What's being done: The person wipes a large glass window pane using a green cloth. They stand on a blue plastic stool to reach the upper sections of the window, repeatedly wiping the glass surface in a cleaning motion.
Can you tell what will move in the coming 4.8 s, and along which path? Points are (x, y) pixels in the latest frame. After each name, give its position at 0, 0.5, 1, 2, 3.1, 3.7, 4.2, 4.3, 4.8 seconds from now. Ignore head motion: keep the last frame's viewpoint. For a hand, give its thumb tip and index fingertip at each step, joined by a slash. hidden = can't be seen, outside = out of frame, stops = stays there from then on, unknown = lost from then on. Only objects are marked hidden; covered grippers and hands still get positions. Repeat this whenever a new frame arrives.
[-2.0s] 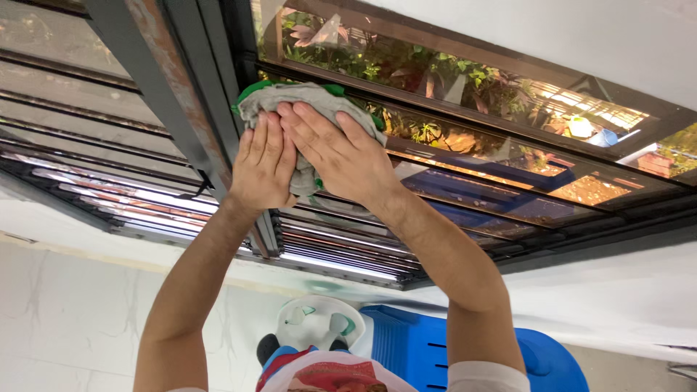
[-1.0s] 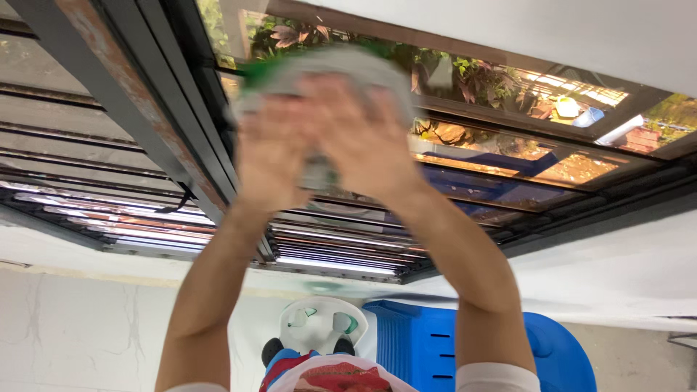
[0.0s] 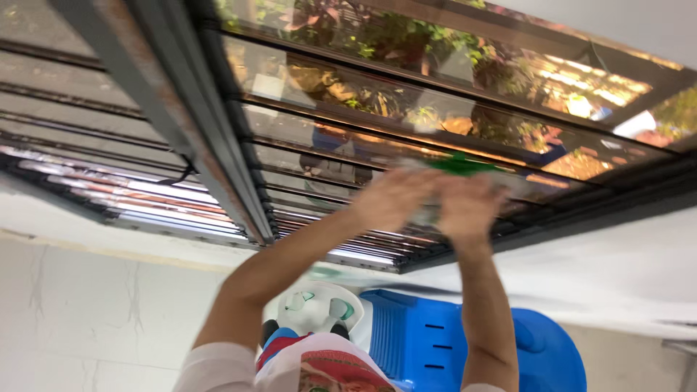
green and grey cloth: (457, 180) (336, 139) (532, 189) (486, 217) (467, 207) (338, 164) (450, 178) (513, 187) (392, 162)
left hand: (411, 200)/(441, 179) (323, 193)/(327, 154) (484, 211)/(512, 187) (443, 236)/(464, 220) (432, 222)/(453, 210) (314, 208)/(322, 173) (410, 201)/(437, 183) (469, 205)/(496, 189) (354, 201)/(372, 169)
right hand: (441, 192)/(451, 175) (347, 165)/(329, 138) (462, 212)/(525, 184) (448, 233)/(459, 209) (448, 212)/(461, 196) (339, 191)/(326, 159) (418, 193)/(443, 171) (461, 199)/(503, 179) (389, 176)/(388, 156)

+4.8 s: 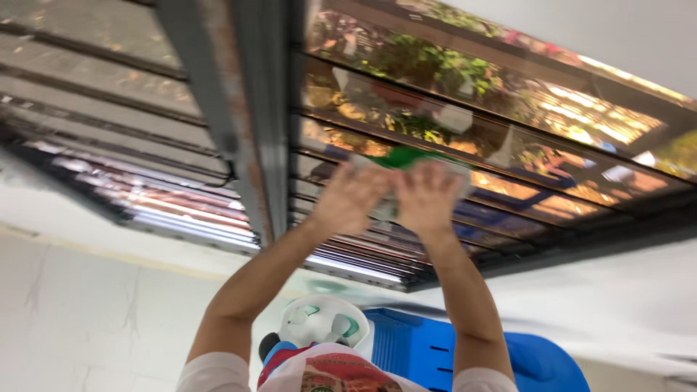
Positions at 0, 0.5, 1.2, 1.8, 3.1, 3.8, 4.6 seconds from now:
green and grey cloth: (407, 174) (393, 164) (448, 157) (395, 182) (430, 209) (358, 184) (529, 215)
left hand: (369, 209)/(389, 179) (366, 206)/(383, 169) (399, 203)/(423, 169) (369, 220)/(379, 187) (394, 232)/(412, 213) (332, 215)/(346, 186) (489, 231)/(517, 211)
right hand: (402, 188)/(403, 169) (393, 181)/(387, 160) (428, 178)/(438, 155) (394, 205)/(386, 178) (414, 224)/(417, 208) (362, 203)/(348, 179) (478, 222)/(518, 210)

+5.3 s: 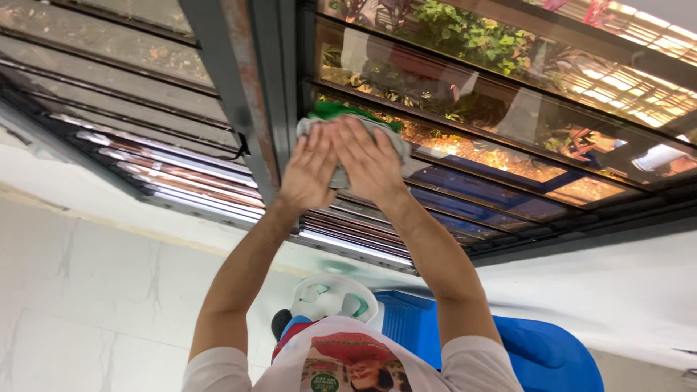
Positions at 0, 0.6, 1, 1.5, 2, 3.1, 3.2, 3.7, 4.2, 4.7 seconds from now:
green and grey cloth: (352, 136) (582, 188) (410, 112) (474, 130) (572, 172) (503, 217) (491, 219) (344, 163) (527, 214) (366, 170)
left hand: (337, 179)/(336, 141) (531, 203)/(567, 178) (375, 167)/(389, 115) (429, 181)/(456, 133) (519, 207)/(553, 173) (468, 238)/(490, 215) (455, 235)/(478, 213) (334, 193)/(329, 162) (491, 227)/(515, 207) (346, 204)/(358, 176)
right hand: (344, 154)/(335, 125) (538, 180)/(589, 178) (391, 137)/(398, 100) (458, 159)/(466, 131) (505, 194)/(573, 167) (460, 228)/(496, 209) (459, 223)/(484, 206) (343, 173)/(329, 151) (501, 212)/(516, 200) (370, 190)/(362, 165)

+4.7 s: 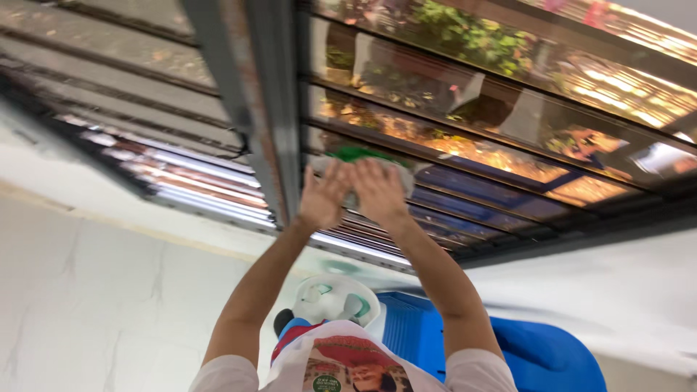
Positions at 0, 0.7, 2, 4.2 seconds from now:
green and grey cloth: (360, 171) (450, 226) (467, 234) (476, 213)
left hand: (341, 205)/(352, 177) (416, 242)/(428, 222) (433, 248)/(452, 231) (444, 236)/(457, 218)
right hand: (365, 191)/(356, 166) (433, 243)/(439, 220) (433, 238)/(458, 218) (450, 220)/(456, 208)

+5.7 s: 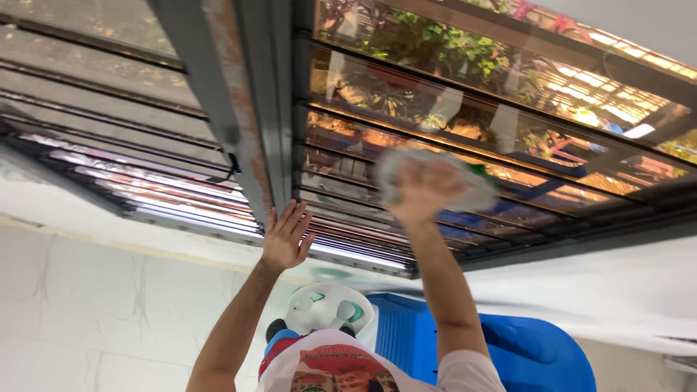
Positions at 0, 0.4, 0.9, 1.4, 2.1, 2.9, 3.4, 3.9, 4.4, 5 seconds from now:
green and grey cloth: (438, 182) (393, 171) (529, 202) (408, 173) (464, 225) (452, 219) (315, 185) (438, 208) (337, 188) (350, 182)
left hand: (312, 234)/(309, 213) (307, 228)/(307, 209) (315, 234)/(315, 216) (312, 235)/(313, 218) (310, 245)/(308, 230) (320, 251)/(316, 238) (331, 262)/(326, 250) (306, 261)/(302, 251) (308, 248)/(305, 239) (290, 245)/(291, 236)
right hand: (385, 179)/(416, 157) (349, 180)/(369, 153) (466, 197)/(521, 181) (368, 175)/(392, 152) (432, 230)/(445, 212) (426, 222)/(419, 208) (316, 193)/(294, 179) (406, 213)/(408, 198) (333, 200)/(314, 182) (335, 199)/(316, 176)

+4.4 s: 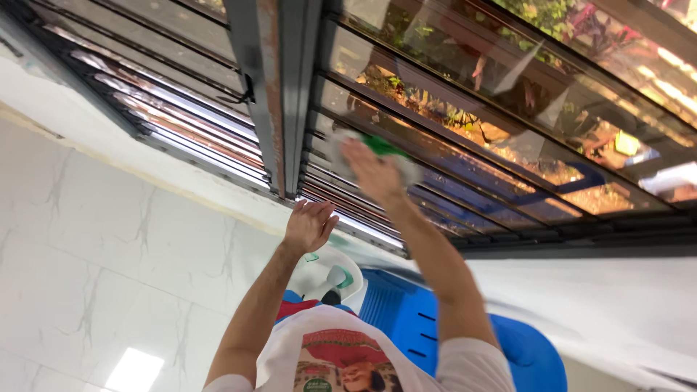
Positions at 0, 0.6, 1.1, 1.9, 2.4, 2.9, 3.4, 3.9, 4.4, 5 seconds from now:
green and grey cloth: (375, 159) (393, 155) (522, 214) (454, 154) (568, 192) (642, 220) (471, 103) outside (427, 98) (563, 233)
left hand: (334, 218)/(332, 207) (318, 211)/(319, 202) (331, 212)/(333, 203) (346, 210)/(348, 201) (353, 219)/(355, 209) (357, 225)/(359, 215) (337, 221)/(339, 213) (331, 212)/(334, 201) (342, 210)/(345, 198) (375, 220)/(381, 203)
right hand: (368, 171)/(351, 147) (373, 171)/(358, 142) (482, 203)/(514, 186) (423, 155)/(423, 126) (482, 181)/(560, 167) (578, 202)/(651, 210) (411, 107)/(463, 68) (670, 208)/outside (395, 118)/(415, 69) (493, 231)/(540, 212)

